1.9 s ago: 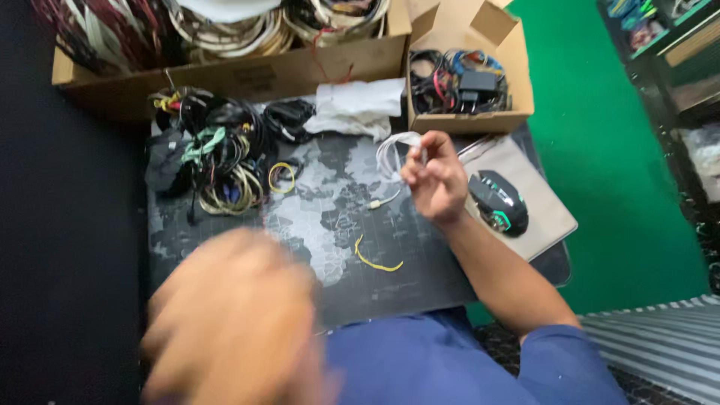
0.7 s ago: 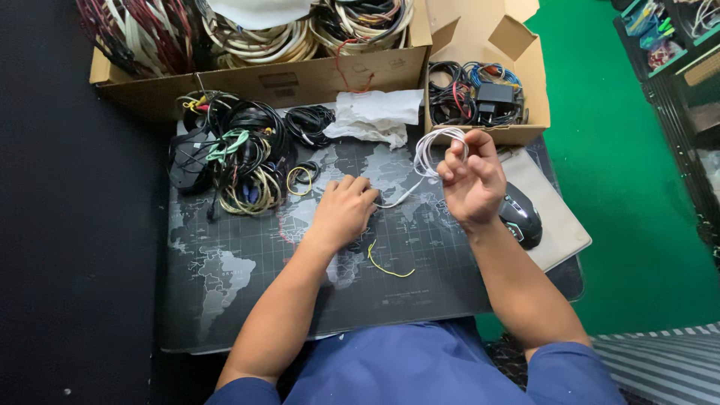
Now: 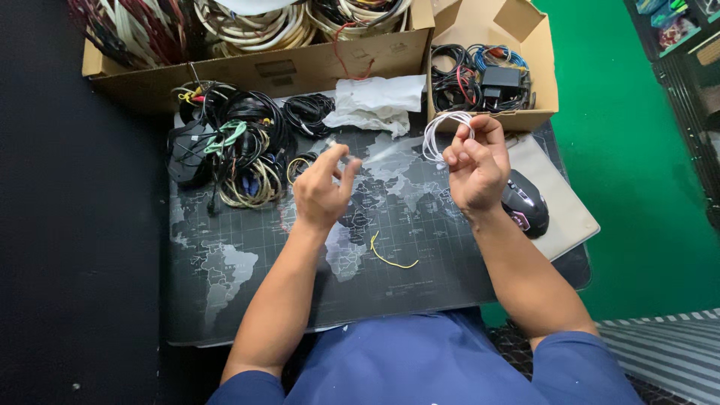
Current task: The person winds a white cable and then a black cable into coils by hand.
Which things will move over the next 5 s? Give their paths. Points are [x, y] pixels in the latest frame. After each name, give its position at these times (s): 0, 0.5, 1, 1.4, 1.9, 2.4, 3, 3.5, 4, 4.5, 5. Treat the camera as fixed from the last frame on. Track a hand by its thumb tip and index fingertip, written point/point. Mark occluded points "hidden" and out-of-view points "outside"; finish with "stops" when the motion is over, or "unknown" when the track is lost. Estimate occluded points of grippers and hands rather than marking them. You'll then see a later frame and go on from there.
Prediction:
white wired earphones: [446, 136] [421, 148] [403, 159] [390, 172] [380, 172] [375, 173] [382, 173] [382, 173] [389, 171] [384, 178] [381, 168]
left hand: [354, 161]/[345, 149] [351, 166]/[347, 154] [387, 192]/[388, 173] [391, 192]/[390, 180] [385, 186]/[375, 167] [373, 181]/[361, 149] [371, 175]/[356, 149] [372, 176]/[364, 154] [380, 181]/[376, 163] [371, 174]/[370, 164] [359, 165]/[361, 153]
right hand: [470, 140]/[477, 120] [445, 146]/[449, 126] [426, 156]/[424, 139] [393, 190]/[394, 170] [390, 199]/[389, 178] [386, 202]/[384, 187] [388, 181]/[394, 161] [388, 182]/[384, 160] [393, 175]/[385, 160] [402, 169]/[393, 167] [435, 135]/[420, 130]

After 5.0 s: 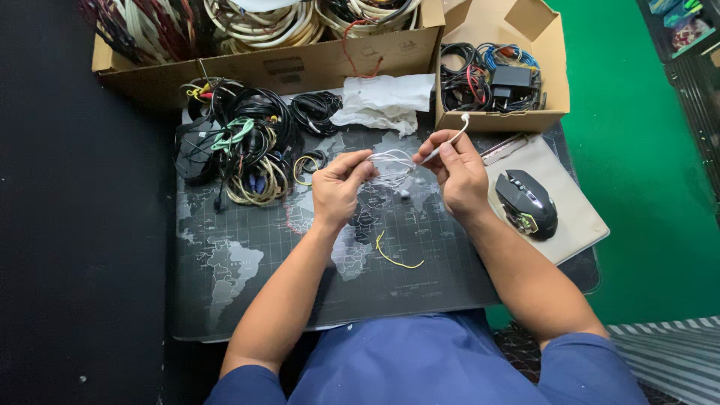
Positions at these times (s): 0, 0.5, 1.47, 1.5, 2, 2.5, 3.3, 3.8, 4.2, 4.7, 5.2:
white wired earphones: [390, 169] [392, 179] [391, 166] [391, 165] [389, 159] [385, 166] [387, 168] [392, 162] [398, 160] [402, 159] [403, 154]
left hand: [369, 166]/[371, 154] [379, 174]/[381, 163] [388, 180]/[381, 152] [390, 180]/[384, 153] [379, 169]/[384, 168] [378, 170]/[381, 164] [379, 170]/[384, 158] [384, 182]/[386, 167] [392, 184]/[394, 170] [398, 192]/[395, 170] [398, 182]/[416, 190]
right hand: [445, 137]/[431, 132] [386, 199]/[399, 151] [411, 161]/[411, 150] [411, 160]/[412, 150] [413, 158]/[412, 145] [401, 169]/[401, 148] [398, 177]/[394, 170] [417, 156]/[411, 159] [422, 152]/[419, 153] [426, 149]/[424, 147] [418, 161]/[426, 153]

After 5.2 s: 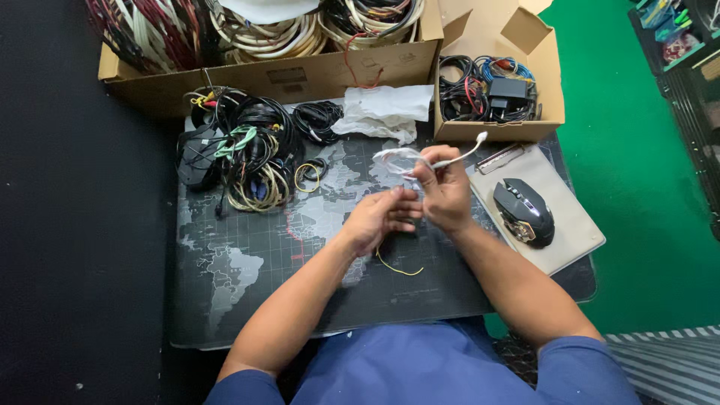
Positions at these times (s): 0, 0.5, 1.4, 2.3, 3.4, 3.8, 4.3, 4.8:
white wired earphones: [403, 162] [391, 173] [378, 163] [386, 169] [391, 179] [407, 185] [398, 183] [395, 176]
left hand: [398, 189]/[416, 197] [381, 179]/[394, 166] [368, 172]/[375, 166] [382, 181]/[376, 153] [383, 182]/[372, 152] [400, 195]/[396, 161] [389, 187]/[394, 180] [388, 184]/[391, 179]
right hand: [417, 169]/[425, 161] [406, 178]/[410, 170] [418, 165]/[412, 161] [409, 174]/[410, 143] [400, 193]/[398, 158] [406, 176]/[419, 173] [414, 170]/[403, 160] [408, 174]/[407, 156]

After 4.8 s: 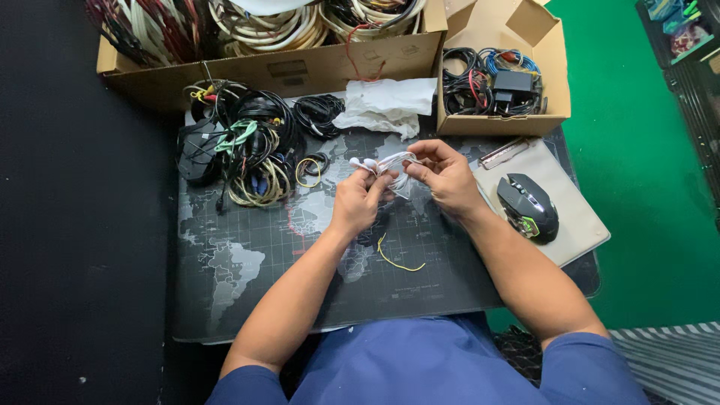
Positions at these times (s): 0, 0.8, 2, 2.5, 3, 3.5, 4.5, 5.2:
white wired earphones: [395, 170] [402, 171] [409, 172] [409, 174] [409, 173] [420, 169] [419, 169] [414, 174]
left hand: [388, 178]/[392, 173] [380, 172]/[385, 171] [389, 180]/[387, 175] [387, 178]/[388, 173] [389, 180]/[395, 172] [419, 213]/[410, 171] [401, 193]/[402, 180] [391, 181]/[382, 168]
right hand: [408, 167]/[408, 149] [411, 156]/[412, 146] [419, 150]/[421, 144] [421, 154]/[423, 149] [422, 154]/[424, 150] [444, 144]/[447, 140] [448, 141]/[448, 139] [439, 148]/[438, 144]

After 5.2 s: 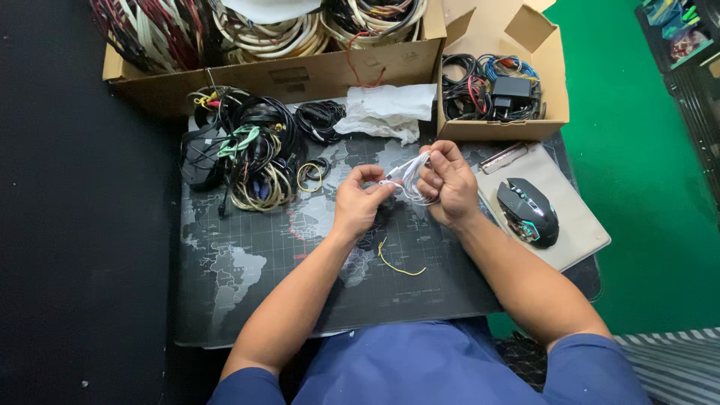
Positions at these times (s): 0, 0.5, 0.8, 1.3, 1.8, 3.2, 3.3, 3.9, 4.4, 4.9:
white wired earphones: [413, 179] [408, 181] [408, 183] [408, 183] [408, 181] [424, 168] [425, 167] [419, 170] [427, 168] [427, 168]
left hand: [391, 186]/[382, 173] [398, 190]/[384, 176] [397, 189]/[388, 177] [398, 188]/[391, 180] [399, 194]/[395, 172] [411, 196]/[420, 193] [413, 201]/[422, 195] [405, 198]/[405, 182] [413, 210]/[415, 186] [423, 215]/[416, 179]
right hand: [437, 153]/[437, 149] [424, 156]/[423, 153] [419, 155]/[420, 153] [416, 155]/[419, 151] [416, 156]/[420, 151] [447, 143]/[451, 140] [448, 143]/[452, 140] [444, 146]/[446, 143] [454, 140]/[455, 138] [453, 140]/[455, 138]

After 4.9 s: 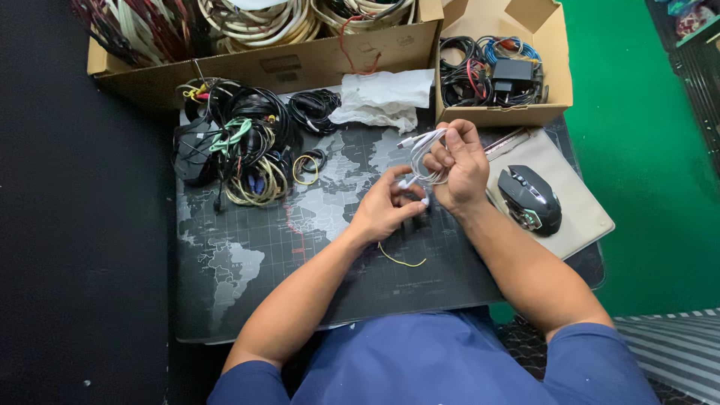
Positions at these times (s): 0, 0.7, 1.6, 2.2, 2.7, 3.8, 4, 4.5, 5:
white wired earphones: [425, 158] [419, 162] [411, 167] [404, 171] [402, 173] [415, 162] [438, 140] [508, 6] [481, 38]
left hand: [422, 207]/[414, 169] [424, 201]/[413, 166] [407, 188]/[403, 175] [403, 184]/[399, 170] [399, 178]/[378, 146] [391, 175]/[388, 156] [391, 174]/[389, 157] [412, 169]/[409, 152] [413, 168]/[412, 156]
right hand: [452, 129]/[454, 127] [449, 134]/[448, 131] [426, 143]/[430, 139] [424, 149]/[424, 146] [422, 153]/[422, 149] [431, 149]/[436, 140] [461, 126]/[467, 114] outside [499, 18]/[500, 11]

